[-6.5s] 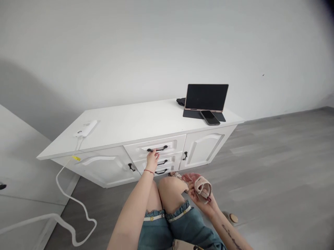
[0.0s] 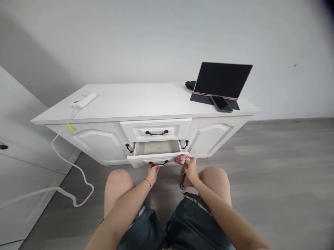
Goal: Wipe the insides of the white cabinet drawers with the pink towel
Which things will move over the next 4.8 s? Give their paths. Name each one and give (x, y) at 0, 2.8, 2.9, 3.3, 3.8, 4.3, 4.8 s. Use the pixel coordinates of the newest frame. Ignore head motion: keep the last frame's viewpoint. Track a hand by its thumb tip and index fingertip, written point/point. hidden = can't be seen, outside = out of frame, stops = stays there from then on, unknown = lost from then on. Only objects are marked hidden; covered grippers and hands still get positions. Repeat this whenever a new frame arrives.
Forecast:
pink towel: (182, 160) (197, 152) (195, 152) (194, 150) (182, 143) (180, 142) (180, 175)
white drawer with black handle: (158, 154) (158, 148) stops
left hand: (159, 166)/(155, 165) (156, 150)/(155, 149) (157, 149)/(155, 148) (157, 147)/(155, 148) (147, 142)/(145, 141) (147, 138)/(145, 137) (162, 190)/(160, 175)
right hand: (185, 163)/(182, 162) (200, 149)/(200, 150) (199, 149)/(199, 150) (195, 148)/(196, 149) (185, 143)/(185, 143) (182, 140)/(181, 138) (184, 178)/(185, 181)

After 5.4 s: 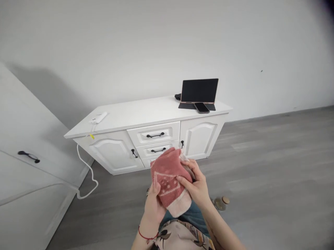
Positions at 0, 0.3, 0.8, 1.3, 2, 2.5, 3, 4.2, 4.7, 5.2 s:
pink towel: (171, 181) (168, 190) (173, 189) (184, 191) (174, 182) (154, 150) (166, 160) (159, 152) (157, 154) (158, 158)
left hand: (162, 180)/(164, 175) (155, 177)/(161, 174) (157, 178)/(164, 170) (157, 189)/(161, 172) (169, 183)/(167, 166) (149, 141)/(154, 141) (166, 153)/(167, 151) (151, 140)/(154, 144) (151, 146)/(150, 142) (150, 157)/(152, 157)
right hand: (179, 178)/(182, 163) (183, 168)/(182, 159) (188, 170)/(185, 169) unknown

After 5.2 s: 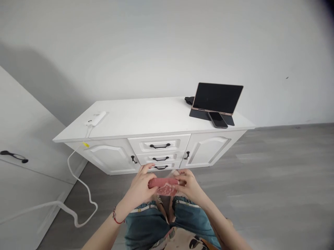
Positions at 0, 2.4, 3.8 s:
pink towel: (164, 185) (182, 161) (143, 147)
white drawer with black handle: (160, 144) (159, 163) (160, 165)
right hand: (173, 185)/(173, 183) (183, 162)/(184, 161) (147, 149)/(142, 149)

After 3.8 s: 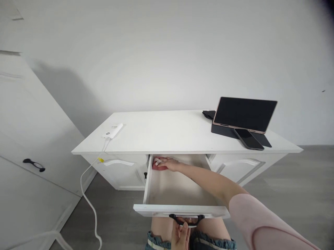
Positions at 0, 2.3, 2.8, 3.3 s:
pink towel: (159, 164) (190, 180) (174, 186) (156, 193)
right hand: (164, 167)/(157, 167) (198, 182)/(188, 178) unknown

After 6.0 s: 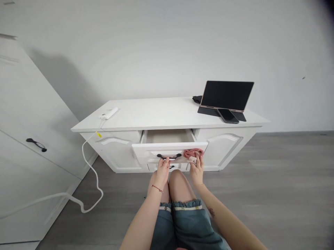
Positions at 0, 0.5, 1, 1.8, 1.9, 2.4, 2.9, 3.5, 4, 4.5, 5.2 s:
pink towel: (193, 154) hidden hidden (192, 147) (198, 147) (190, 159) (178, 163) (228, 151) (215, 172) (202, 193) (184, 214)
white drawer with black handle: (169, 147) (169, 148) (168, 147) (168, 146) (169, 147) (169, 146) (169, 146) (169, 145) (168, 139) stops
left hand: (169, 158)/(167, 158) (169, 157)/(166, 160) (158, 180)/(154, 178) (164, 156)/(162, 156) (164, 156)/(162, 156) (165, 154)/(162, 159) (166, 154)/(162, 158) (165, 154)/(162, 156) (165, 140)/(162, 143) (165, 139)/(165, 142) (172, 197)/(169, 193)

